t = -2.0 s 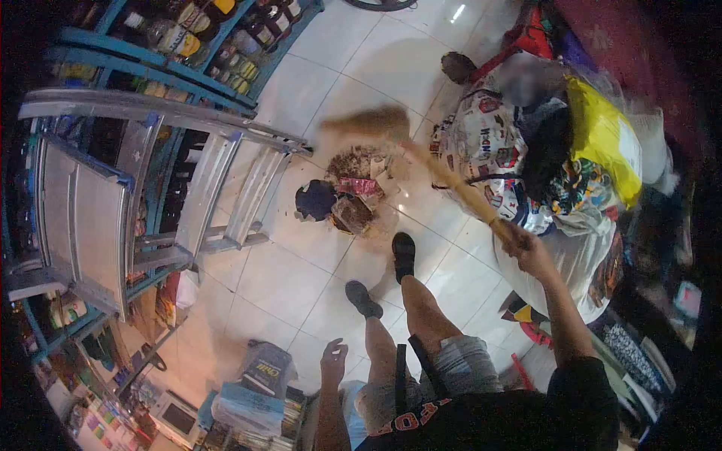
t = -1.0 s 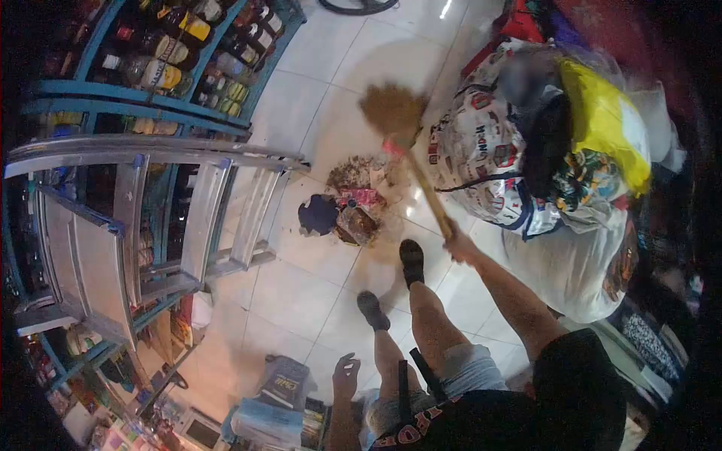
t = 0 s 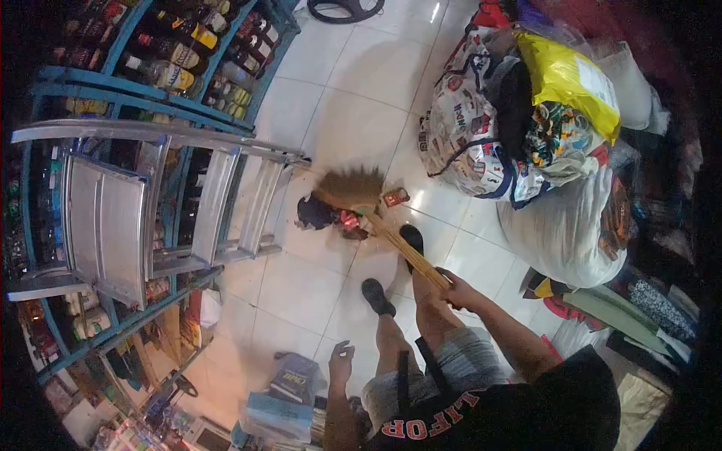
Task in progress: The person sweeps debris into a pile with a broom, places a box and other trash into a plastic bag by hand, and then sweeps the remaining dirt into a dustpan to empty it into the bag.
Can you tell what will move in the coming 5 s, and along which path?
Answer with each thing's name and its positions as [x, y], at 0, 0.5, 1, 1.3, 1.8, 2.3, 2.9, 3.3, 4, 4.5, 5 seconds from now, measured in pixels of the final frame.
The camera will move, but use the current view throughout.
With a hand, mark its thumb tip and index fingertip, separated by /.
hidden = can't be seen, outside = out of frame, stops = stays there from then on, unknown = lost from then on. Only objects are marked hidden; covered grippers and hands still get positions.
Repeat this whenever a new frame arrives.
straw broom with yellow handle: [384, 229] [402, 83] [363, 214] [404, 236] [473, 285] [446, 244] [472, 140] outside outside hidden hidden
left hand: [352, 349]/[347, 343] [355, 355]/[350, 349] [353, 356]/[348, 351] [342, 355]/[338, 348] [303, 345]/[299, 345] [314, 353]/[313, 346] [308, 212]/[301, 202] [282, 148]/[283, 148] unknown
right hand: [441, 296]/[438, 271] [428, 140]/[430, 122] [427, 263]/[412, 240] [479, 302]/[473, 264] [491, 341]/[488, 333] [493, 294]/[484, 294] [526, 212]/[518, 211] [482, 45]/[470, 49] outside unknown

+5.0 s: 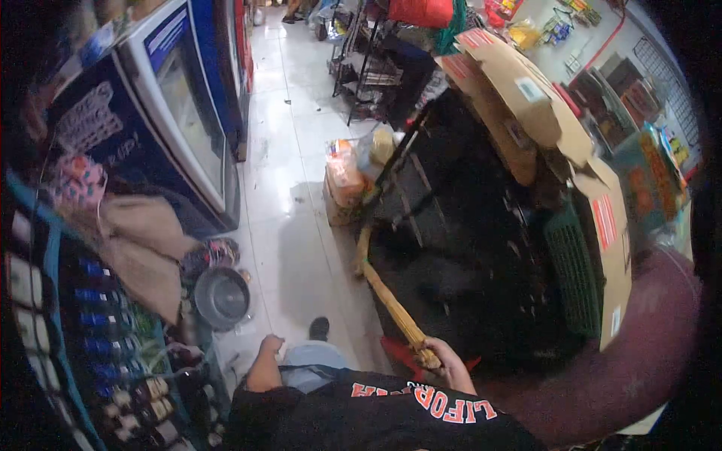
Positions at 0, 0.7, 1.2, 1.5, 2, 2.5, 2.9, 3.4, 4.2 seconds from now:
straw broom with yellow handle: [386, 297] [289, 116] [289, 38] [304, 29] [299, 5] outside outside [339, 4] [297, 11]
left hand: [284, 341]/[283, 341] [254, 167]/[254, 171] [254, 85]/[253, 91] [278, 46]/[277, 51] [255, 56]/[251, 61] [275, 14]/[274, 16] [292, 2]/[291, 4] [310, 2]/[310, 4] [320, 8]/[321, 10]
right hand: [422, 345]/[411, 346] [311, 124]/[306, 132] [308, 41]/[303, 45] [316, 33]/[312, 37] [307, 6]/[306, 9] outside outside/[325, 0] [334, 5]/[332, 7] outside/[287, 2]

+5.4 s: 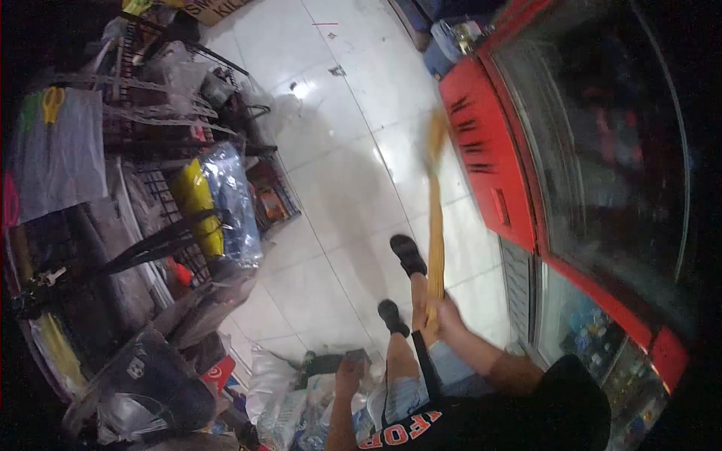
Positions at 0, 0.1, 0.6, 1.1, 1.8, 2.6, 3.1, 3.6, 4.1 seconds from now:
straw broom with yellow handle: [435, 214] [438, 242] [341, 69] [296, 116] [359, 216] [390, 299] [297, 364] [231, 423] [184, 409]
left hand: [360, 364]/[356, 356] [357, 364]/[354, 356] [359, 360]/[359, 354] [359, 361]/[355, 353] [358, 359]/[354, 352] [343, 405]/[338, 398] [295, 437]/[289, 433] [244, 445]/[246, 440] [212, 437]/[213, 432]
right hand: [425, 289]/[426, 283] [415, 291]/[417, 287] [359, 122]/[359, 118] [322, 123]/[321, 127] [417, 224]/[412, 220] [423, 324]/[426, 325] [318, 369]/[322, 369] [209, 414]/[210, 417] [164, 402]/[168, 403]

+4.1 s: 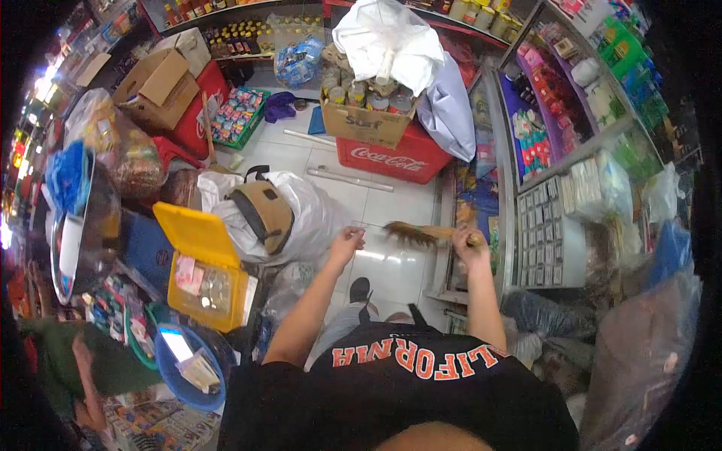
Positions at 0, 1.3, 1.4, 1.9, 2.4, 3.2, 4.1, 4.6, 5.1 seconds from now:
straw broom with yellow handle: [433, 232] hidden hidden hidden [439, 190] [418, 326] outside outside outside
blue dustpan with long black handle: hidden hidden hidden hidden [309, 78] [359, 149] [440, 401] [407, 390] [445, 444]
left hand: [363, 233]/[364, 233] [315, 84]/[311, 83] [314, 87]/[310, 86] [310, 94]/[306, 93] [308, 80]/[303, 76] [358, 140]/[356, 132] [467, 375]/[486, 364] [430, 367]/[432, 359] [434, 444]/[434, 439]
right hand: [472, 230]/[465, 228] [451, 181]/[445, 182] [451, 183]/[445, 185] [446, 184]/[440, 186] [443, 201]/[438, 204] [391, 358]/[402, 359] outside outside outside

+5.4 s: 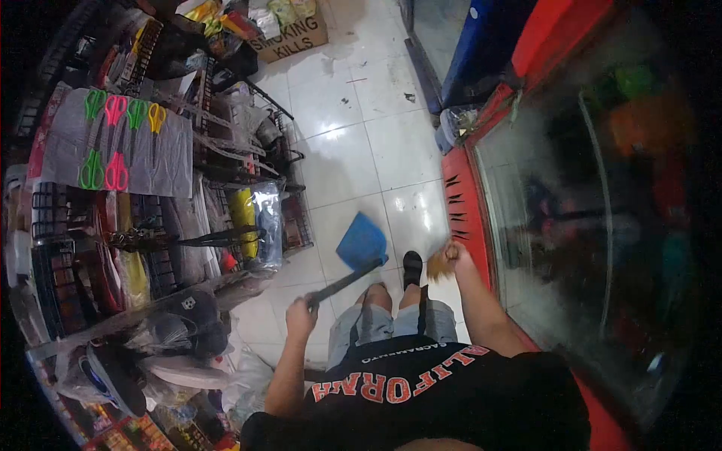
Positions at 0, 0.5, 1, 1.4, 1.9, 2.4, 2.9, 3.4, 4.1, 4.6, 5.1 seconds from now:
straw broom with yellow handle: [444, 259] [441, 217] [381, 78] [363, 46] [342, 51] [315, 15] [311, 20] [328, 13] [364, 44] outside outside
blue dustpan with long black handle: [361, 250] [344, 116] [310, 80] [305, 84] [307, 110] [311, 93] [317, 56] [295, 18] stops
left hand: [316, 305]/[314, 296] [291, 136]/[292, 129] [281, 110]/[279, 104] [282, 113]/[277, 112] [281, 137]/[277, 140] [288, 115]/[285, 119] [289, 73]/[284, 78] [269, 31]/[264, 35] [272, 24]/[269, 26] stops
right hand: [455, 243]/[454, 243] [455, 198]/[452, 199] [366, 70]/[366, 71] [365, 69]/[375, 71] [368, 45]/[367, 51] [337, 19]/[339, 18] [329, 20]/[329, 22] [361, 9]/[365, 16] [365, 41]/[362, 41] outside outside

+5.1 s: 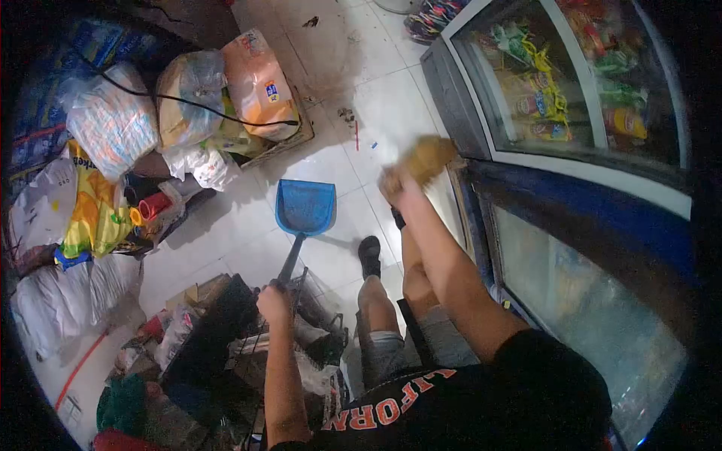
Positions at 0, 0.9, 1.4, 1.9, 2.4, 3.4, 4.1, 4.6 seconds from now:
straw broom with yellow handle: [415, 165] [353, 81] [367, 53] [362, 49] outside outside outside outside
blue dustpan with long black handle: [305, 214] [317, 191] [343, 172] [342, 164] [367, 46] hidden outside outside
left hand: [284, 288]/[278, 288] [292, 289]/[284, 293] [323, 297]/[308, 297] [334, 299]/[322, 291] [326, 185]/[313, 178] outside unknown
right hand: [391, 167]/[396, 172] [356, 99]/[358, 106] [457, 139]/[445, 132] [397, 35]/[396, 39] [444, 63]/[450, 55] outside outside outside

